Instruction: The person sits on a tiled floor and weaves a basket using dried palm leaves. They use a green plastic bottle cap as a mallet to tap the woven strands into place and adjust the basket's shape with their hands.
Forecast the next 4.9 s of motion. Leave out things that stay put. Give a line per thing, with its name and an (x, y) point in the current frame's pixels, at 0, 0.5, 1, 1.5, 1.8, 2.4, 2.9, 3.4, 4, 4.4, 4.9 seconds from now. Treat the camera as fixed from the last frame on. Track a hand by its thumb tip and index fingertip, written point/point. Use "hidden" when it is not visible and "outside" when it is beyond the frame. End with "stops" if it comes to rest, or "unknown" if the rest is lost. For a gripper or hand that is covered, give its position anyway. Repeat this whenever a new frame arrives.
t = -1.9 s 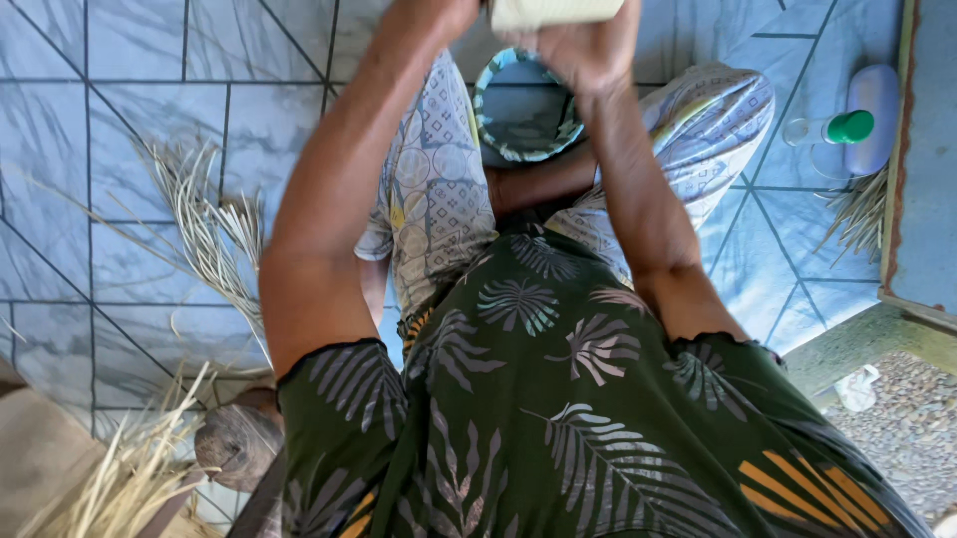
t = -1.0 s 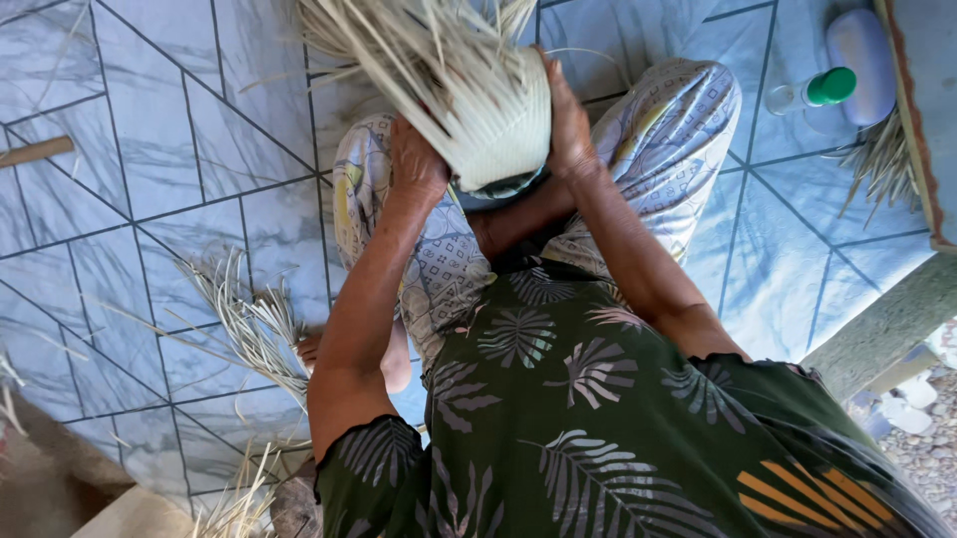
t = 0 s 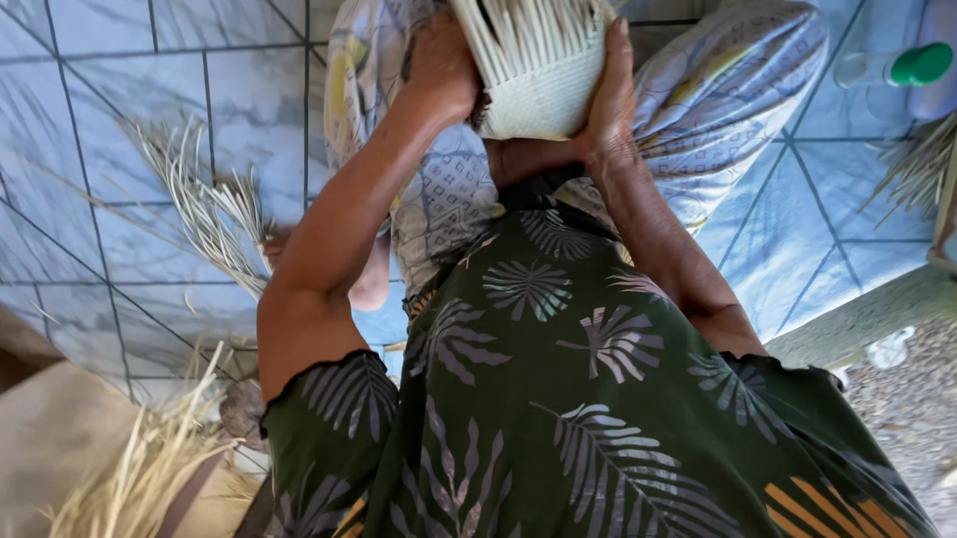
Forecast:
partly woven palm-leaf basket: (541, 72) (542, 61) (516, 63) (515, 66) (515, 60) (523, 62) (531, 56) (529, 55) (548, 62) stops
left hand: (486, 55)/(487, 69) (457, 70)/(477, 21) (499, 79)/(478, 73) (487, 93)/(471, 98) (482, 87)/(477, 74) unknown
right hand: (623, 24)/(587, 23) (612, 17)/outside (474, 93)/outside (472, 102)/outside (467, 101)/outside (494, 71)/outside (495, 75)/outside (485, 81)/outside (589, 81)/(617, 47) (592, 81)/(603, 38) (592, 79)/(592, 33)

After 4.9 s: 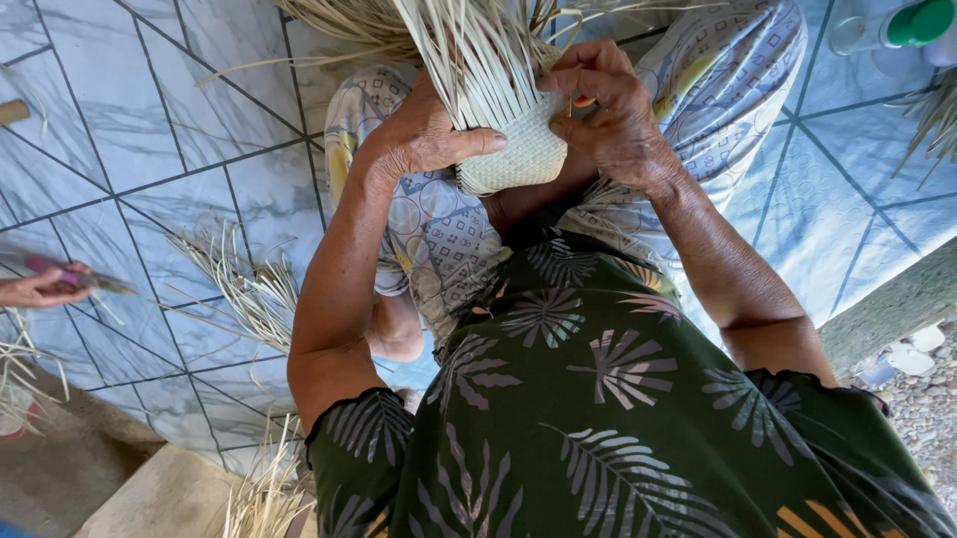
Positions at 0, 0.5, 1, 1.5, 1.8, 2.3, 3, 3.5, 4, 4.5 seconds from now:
partly woven palm-leaf basket: (505, 123) (492, 138) (500, 136) (500, 137) (486, 148) (492, 140) (493, 139) (488, 140) (500, 128) (488, 137)
left hand: (497, 145)/(494, 67) (428, 132)/(363, 35) (464, 154)/(459, 143) (466, 155)/(462, 145) (477, 138)/(467, 114) (471, 154)/(456, 99) (484, 140)/(462, 86) (486, 136)/(464, 85) (473, 122)/(459, 92) (495, 130)/(473, 52)
right hand: (552, 124)/(539, 88) (494, 150)/(470, 97) (455, 166)/(469, 154) (468, 135)/(467, 134) (435, 153)/(421, 130) (462, 147)/(456, 135) (475, 115)/(460, 89) (463, 143)/(473, 130) (454, 127)/(451, 107) (500, 110)/(469, 113)

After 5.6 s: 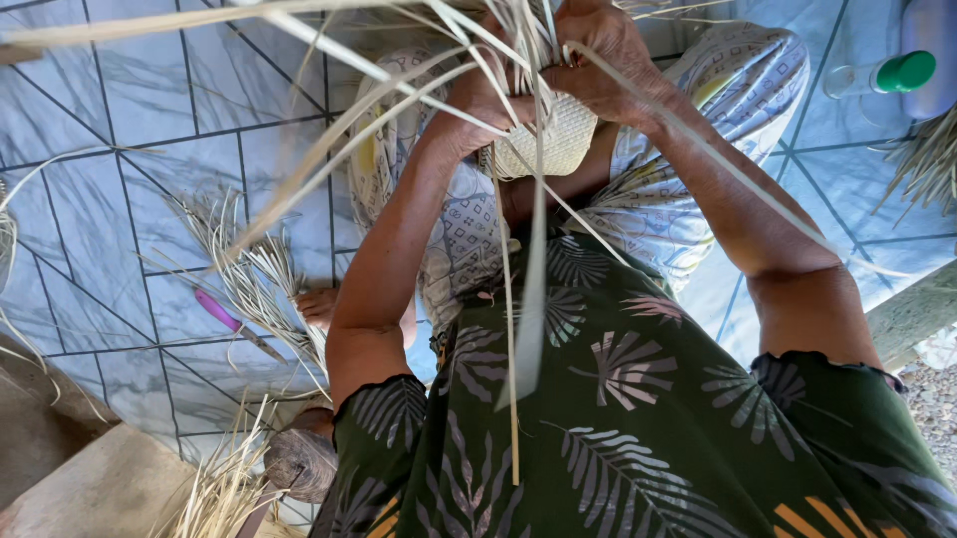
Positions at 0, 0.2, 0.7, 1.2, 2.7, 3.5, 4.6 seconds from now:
partly woven palm-leaf basket: (538, 114) (537, 111) (537, 112) (536, 110) (535, 113) (531, 107) (539, 94)
left hand: (554, 109)/(539, 0) (552, 108)/(536, 9) (565, 92)/(547, 15) (573, 94)/(551, 52) (553, 99)/(548, 27) (539, 32)/outside outside
right hand: (541, 67)/(546, 67) (537, 105)/(539, 101) (548, 96)/(557, 86) (571, 89)/(572, 97) (568, 98)/(574, 105) (493, 118)/(483, 44) (654, 167)/(650, 170)

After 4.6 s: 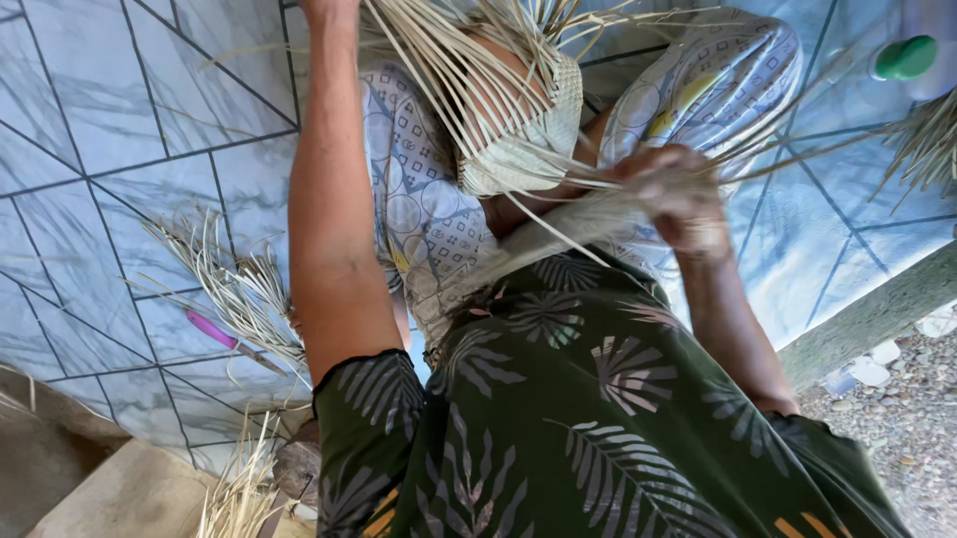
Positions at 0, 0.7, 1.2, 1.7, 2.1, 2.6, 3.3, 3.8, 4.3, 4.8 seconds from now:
partly woven palm-leaf basket: (517, 123) (530, 108) (536, 114) (538, 122) (534, 131) (533, 136) (506, 145) (506, 148) (525, 134) (523, 136)
left hand: (510, 1)/outside (592, 196)/(568, 114) (592, 191)/(572, 114) (574, 196)/(550, 125) (563, 195)/(541, 131) (582, 178)/(546, 117) (473, 160)/(451, 178) (468, 161)/(455, 175) (296, 76)/(279, 93) (312, 148)/(321, 159)
right hand: (641, 195)/(636, 199) (544, 72)/(533, 64) outside unknown

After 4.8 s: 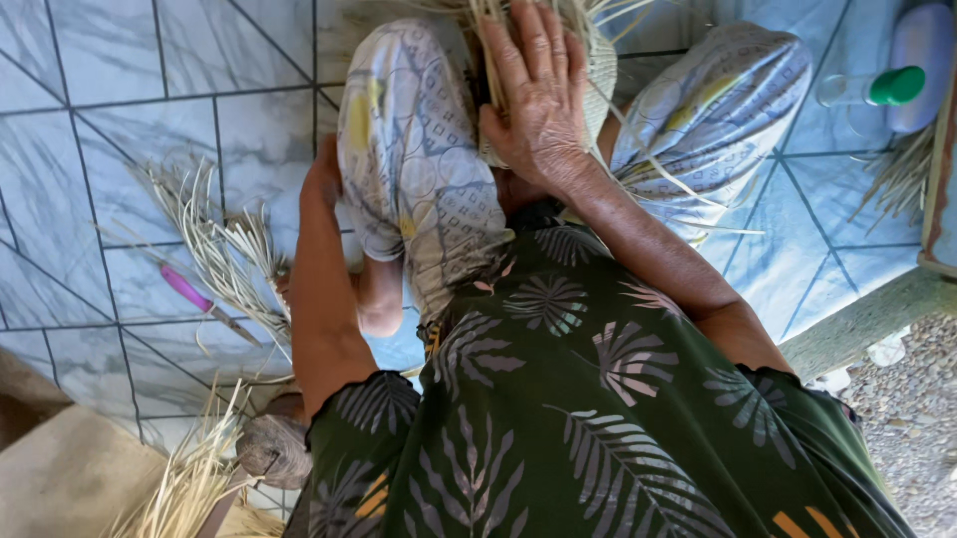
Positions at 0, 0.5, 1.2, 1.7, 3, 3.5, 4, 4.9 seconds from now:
left hand: (321, 96)/(328, 110) (482, 90)/(484, 99) (501, 109)/(494, 95) (554, 122)/(510, 30) (563, 82)/outside (507, 111)/(453, 40) (519, 105)/(503, 39) (531, 106)/(520, 38)
right hand: (488, 113)/(489, 21) (601, 117)/(649, 14) (504, 153)/(508, 125) (541, 21)/outside (564, 92)/(567, 42) (501, 102)/(506, 63) (516, 102)/(508, 68) (518, 84)/(519, 66)

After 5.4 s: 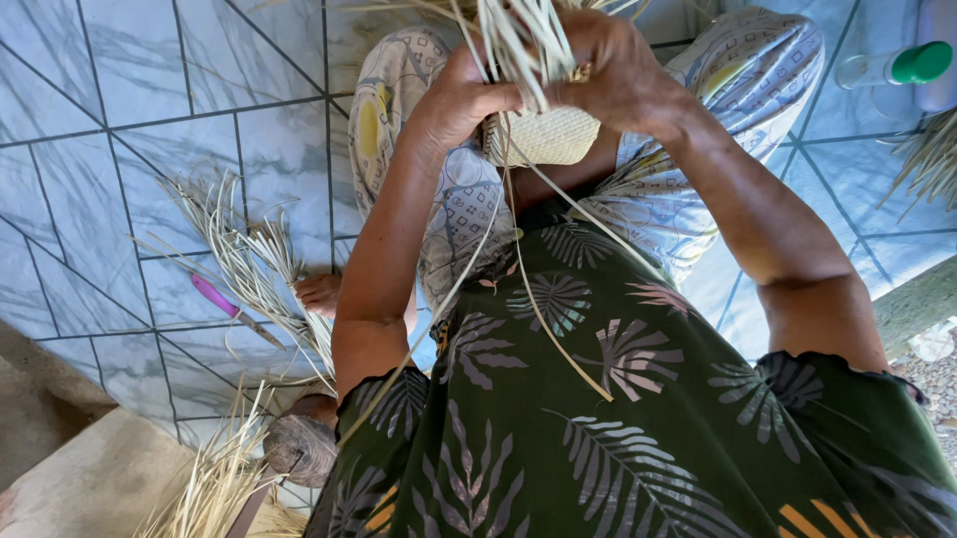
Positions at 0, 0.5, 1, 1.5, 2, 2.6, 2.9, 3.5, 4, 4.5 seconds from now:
left hand: (538, 96)/(539, 45) (549, 93)/(550, 34) (567, 90)/(551, 2) (566, 86)/(551, 8) (573, 87)/(581, 37) (563, 88)/(569, 26) (558, 83)/(560, 37) (575, 91)/(569, 31) (564, 87)/(559, 20) (573, 86)/outside
right hand: (521, 89)/(518, 76) (537, 104)/(535, 93) (554, 94)/(552, 92) (568, 93)/(563, 48) (549, 78)/(552, 62) (566, 81)/(566, 67) (566, 56)/(563, 50) (554, 59)/(563, 61) (574, 63)/(576, 42) (589, 78)/(584, 54)

